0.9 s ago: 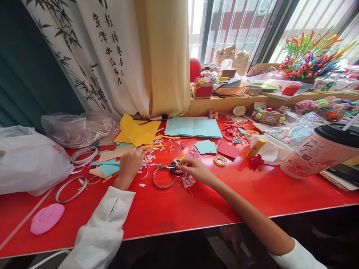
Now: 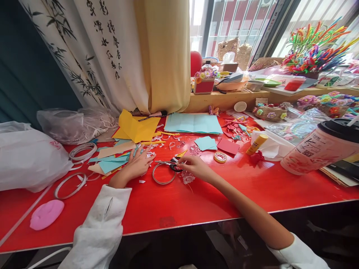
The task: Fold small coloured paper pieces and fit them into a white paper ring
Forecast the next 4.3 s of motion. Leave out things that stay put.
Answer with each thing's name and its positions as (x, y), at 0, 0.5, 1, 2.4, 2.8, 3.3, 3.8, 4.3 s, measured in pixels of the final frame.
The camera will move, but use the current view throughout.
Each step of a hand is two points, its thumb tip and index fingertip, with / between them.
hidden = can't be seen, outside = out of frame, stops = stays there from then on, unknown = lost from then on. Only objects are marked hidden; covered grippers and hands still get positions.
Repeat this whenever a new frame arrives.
white paper strip ring: (169, 163) (169, 162) (171, 163) (173, 163) (173, 160) (175, 154) (176, 155) (177, 156)
small light blue paper piece: hidden hidden hidden (171, 161) (176, 163) (177, 162) (177, 164) (178, 165)
left hand: (148, 162)/(155, 157) (137, 164)/(147, 168) (144, 159)/(153, 156) (174, 165)/(170, 161) (171, 160)/(171, 155) (172, 160)/(171, 156) (171, 160)/(171, 159) (174, 164)/(177, 161)
right hand: (178, 165)/(177, 168) (178, 166)/(176, 168) (178, 166)/(177, 168) (176, 168)/(174, 169) (176, 165)/(178, 161) (178, 159)/(177, 155) (178, 159)/(177, 158) (178, 159)/(178, 158)

